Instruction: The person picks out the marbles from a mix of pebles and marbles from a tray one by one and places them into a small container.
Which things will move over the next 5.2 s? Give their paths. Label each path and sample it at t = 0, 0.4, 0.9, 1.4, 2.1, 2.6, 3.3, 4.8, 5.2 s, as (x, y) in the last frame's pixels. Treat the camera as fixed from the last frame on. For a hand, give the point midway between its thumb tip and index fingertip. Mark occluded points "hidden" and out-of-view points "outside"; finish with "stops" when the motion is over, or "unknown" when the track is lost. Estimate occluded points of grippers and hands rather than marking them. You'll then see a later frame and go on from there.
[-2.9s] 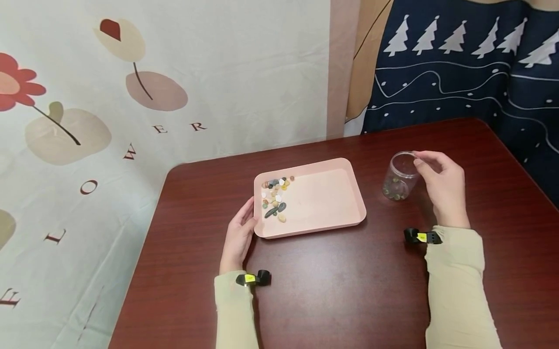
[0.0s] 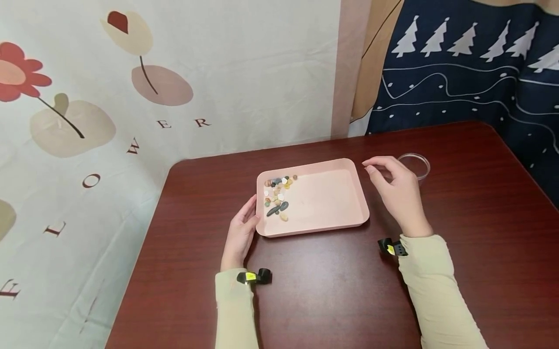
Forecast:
right hand: (360, 165) (343, 173) (322, 184) (311, 185) (297, 169) (294, 167) (290, 172) (288, 181) (287, 185)

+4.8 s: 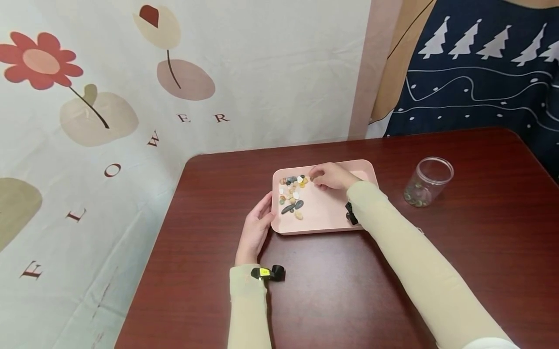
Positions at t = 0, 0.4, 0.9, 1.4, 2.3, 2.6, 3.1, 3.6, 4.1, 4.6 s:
small brown marble: (312, 179) (312, 180) (313, 182) (317, 183) (313, 173) (316, 172) (321, 178) (329, 187) (338, 193) (344, 191)
right hand: (304, 179) (304, 183) (306, 185) (311, 185) (305, 173) (307, 173) (312, 180) (320, 188) (328, 193) (335, 193)

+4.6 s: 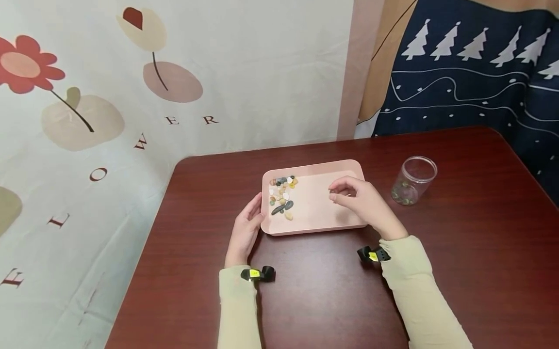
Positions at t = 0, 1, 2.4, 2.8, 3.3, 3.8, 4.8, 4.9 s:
small brown marble: (330, 191) (354, 179) (401, 162) (416, 159) (427, 160) (426, 163) hidden hidden
right hand: (322, 193) (347, 178) (397, 161) (412, 158) (423, 159) stops

